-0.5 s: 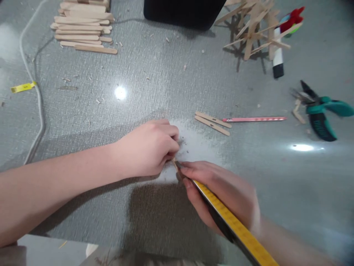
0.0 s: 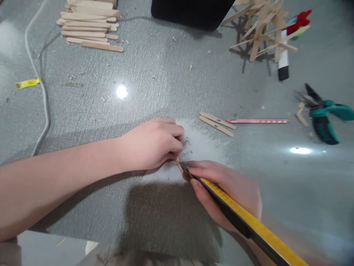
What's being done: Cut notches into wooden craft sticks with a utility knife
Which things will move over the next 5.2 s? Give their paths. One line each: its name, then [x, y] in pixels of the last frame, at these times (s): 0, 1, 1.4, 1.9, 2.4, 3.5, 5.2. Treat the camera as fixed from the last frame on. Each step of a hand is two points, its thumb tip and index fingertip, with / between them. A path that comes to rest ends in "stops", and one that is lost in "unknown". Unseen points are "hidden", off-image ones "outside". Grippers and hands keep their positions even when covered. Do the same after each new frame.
yellow and black utility knife: [241, 220] [239, 222] [230, 224] [222, 232] [265, 190] [252, 167] hidden
wooden craft stick: [179, 164] [178, 169] [178, 169] [180, 170] [191, 173] [198, 186] [217, 169]
left hand: [178, 153]/[172, 159] [173, 162]/[170, 166] [171, 162]/[169, 164] [177, 161]/[170, 161] [187, 161]/[186, 152] [187, 164]/[179, 169] [188, 161]/[193, 163]
right hand: [197, 179]/[190, 176] [200, 186]/[193, 185] [194, 184]/[185, 182] [189, 188]/[177, 183] [218, 175]/[215, 169] [221, 173]/[214, 171] unknown

